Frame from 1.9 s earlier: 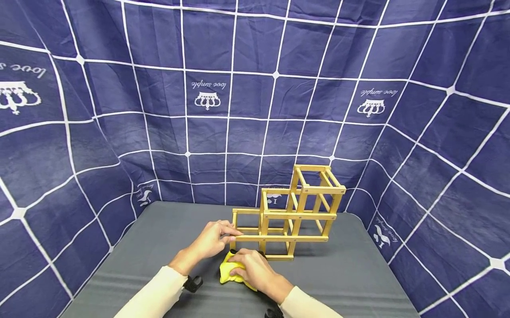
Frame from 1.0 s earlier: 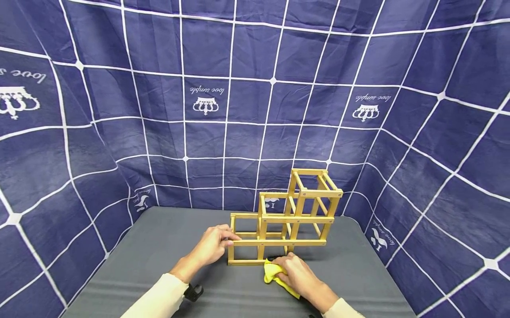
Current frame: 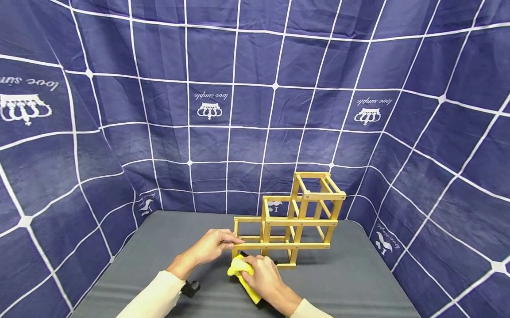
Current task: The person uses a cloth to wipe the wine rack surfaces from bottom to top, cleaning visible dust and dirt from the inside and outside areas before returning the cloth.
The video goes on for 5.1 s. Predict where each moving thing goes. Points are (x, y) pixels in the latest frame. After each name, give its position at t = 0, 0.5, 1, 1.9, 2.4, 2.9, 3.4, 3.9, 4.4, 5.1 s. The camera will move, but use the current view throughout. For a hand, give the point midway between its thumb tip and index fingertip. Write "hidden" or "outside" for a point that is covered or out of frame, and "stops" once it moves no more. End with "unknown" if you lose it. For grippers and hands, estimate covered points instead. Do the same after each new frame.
yellow cloth with black trim: (240, 269) (236, 273) (244, 273) (272, 272) (268, 276) (279, 276) (314, 274) (298, 270) (294, 271) (322, 270)
right hand: (238, 271) (233, 267) (242, 264) (270, 263) (263, 264) (275, 263) (319, 266) (299, 260) (294, 266) (327, 261)

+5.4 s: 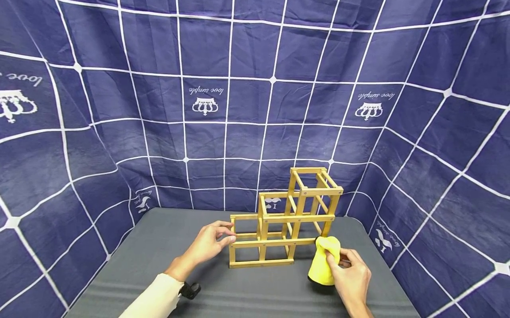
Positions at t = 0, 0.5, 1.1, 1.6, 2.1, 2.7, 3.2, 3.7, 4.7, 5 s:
yellow cloth with black trim: (323, 261) (318, 254) (275, 259) (238, 261) (246, 259) (292, 254) (322, 253) (313, 254) (265, 245) (262, 242)
left hand: (232, 241) (231, 234) (231, 235) (231, 235) (230, 235) (230, 235) (231, 236) (230, 235) (234, 251) (234, 251)
right hand: (331, 256) (324, 249) (277, 255) (239, 259) (247, 259) (293, 256) (325, 253) (319, 253) (269, 236) (263, 233)

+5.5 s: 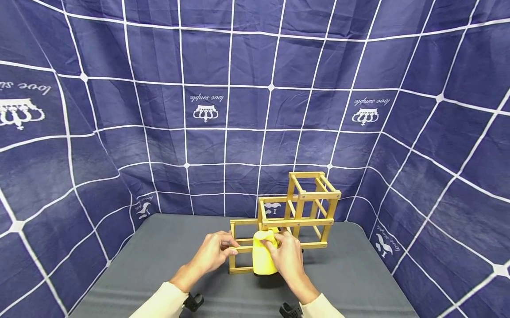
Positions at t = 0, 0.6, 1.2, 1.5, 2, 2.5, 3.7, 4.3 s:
yellow cloth with black trim: (264, 252) (264, 247) (290, 256) (309, 255) (298, 247) (294, 248) (304, 251) (345, 244)
right hand: (262, 243) (263, 239) (293, 248) (318, 248) (304, 237) (296, 239) (310, 241) (356, 237)

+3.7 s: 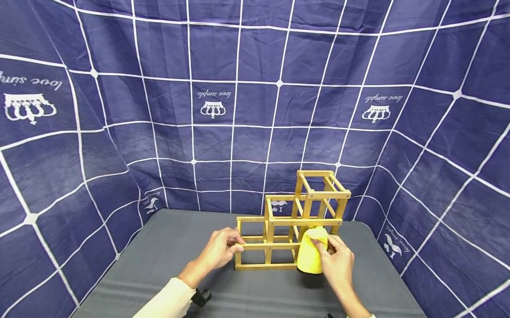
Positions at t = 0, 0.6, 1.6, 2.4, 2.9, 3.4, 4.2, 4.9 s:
yellow cloth with black trim: (311, 250) (353, 244) (331, 250) (350, 236) (326, 223) (295, 222) (302, 221) (335, 229)
right hand: (317, 240) (364, 238) (332, 242) (362, 235) (325, 228) (287, 229) (296, 229) (340, 226)

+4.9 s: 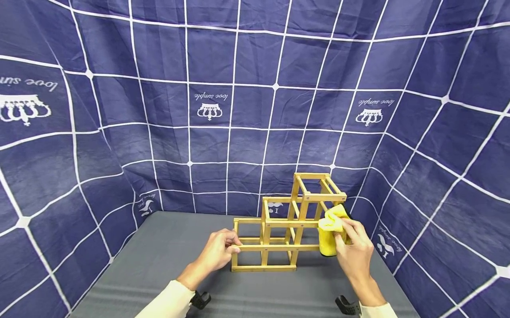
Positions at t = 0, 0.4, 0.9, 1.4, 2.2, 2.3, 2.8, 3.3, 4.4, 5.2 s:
yellow cloth with black trim: (331, 229) (317, 225) (306, 221) (302, 221) (304, 225) (305, 223) (350, 223) (333, 222) (327, 202) (315, 202)
right hand: (336, 226) (323, 213) (310, 208) (303, 211) (306, 213) (310, 212) (364, 216) (339, 212) (333, 195) (317, 199)

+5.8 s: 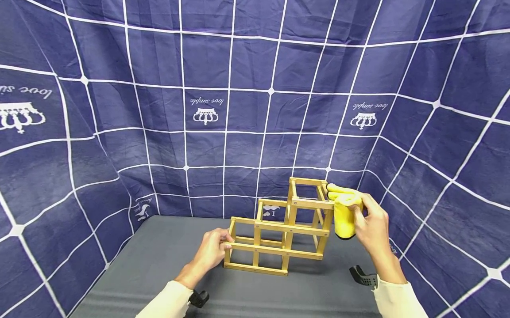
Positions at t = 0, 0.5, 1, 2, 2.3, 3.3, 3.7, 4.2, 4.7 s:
yellow cloth with black trim: (343, 210) (349, 234) (342, 246) (334, 251) (332, 252) (292, 260) (260, 264) (269, 254) (261, 258)
stepped wooden wine rack: (286, 229) (283, 230) (279, 227) (269, 226) (271, 228) (272, 218) stops
left hand: (226, 249) (253, 236) (314, 239) (279, 250) (271, 251) (254, 235) stops
right hand: (351, 201) (358, 223) (352, 236) (344, 242) (340, 243) (295, 256) (256, 259) (270, 260) (261, 249)

